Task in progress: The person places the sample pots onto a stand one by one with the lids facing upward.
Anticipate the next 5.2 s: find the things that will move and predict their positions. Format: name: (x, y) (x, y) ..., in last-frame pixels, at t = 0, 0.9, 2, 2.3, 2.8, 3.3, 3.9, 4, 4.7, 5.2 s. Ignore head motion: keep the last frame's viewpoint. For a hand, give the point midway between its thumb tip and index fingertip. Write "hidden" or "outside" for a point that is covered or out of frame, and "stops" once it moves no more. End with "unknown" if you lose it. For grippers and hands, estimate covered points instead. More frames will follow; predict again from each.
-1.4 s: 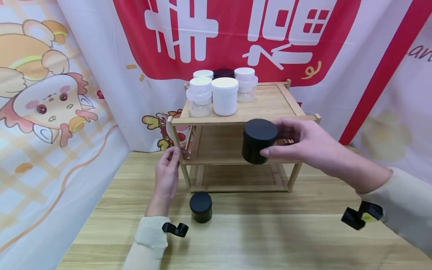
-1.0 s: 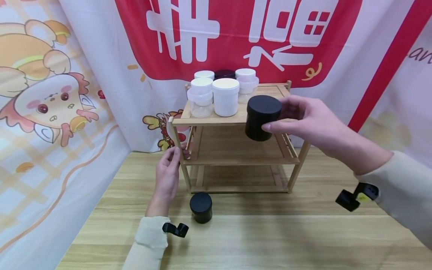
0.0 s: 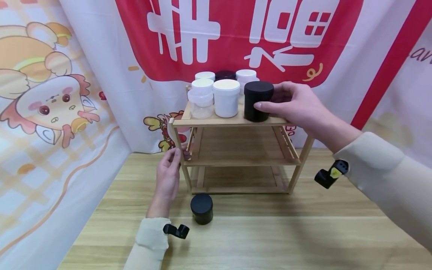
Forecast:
right hand: (258, 97) (253, 95) (276, 91) (282, 105) (270, 134) (255, 161) (238, 180) (236, 182) (217, 197) (205, 204)

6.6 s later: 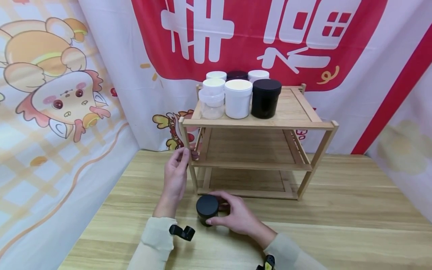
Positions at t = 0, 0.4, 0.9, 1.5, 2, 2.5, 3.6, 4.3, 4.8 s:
black lidded sample pot: (207, 210) (208, 210) (210, 211) (222, 196) (230, 192) (240, 185) (267, 164) (285, 141) (306, 113)
right hand: (203, 208) (203, 208) (206, 209) (219, 194) (227, 190) (238, 183) (266, 160) (285, 135) (306, 108)

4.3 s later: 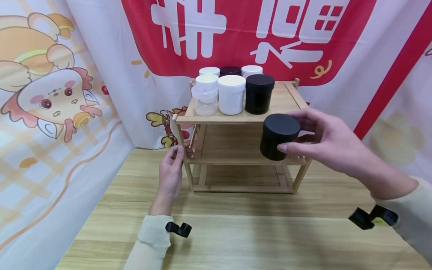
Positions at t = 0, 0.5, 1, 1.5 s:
black lidded sample pot: (279, 137) (299, 108) (298, 94) (290, 95)
right hand: (279, 131) (299, 103) (298, 87) (291, 87)

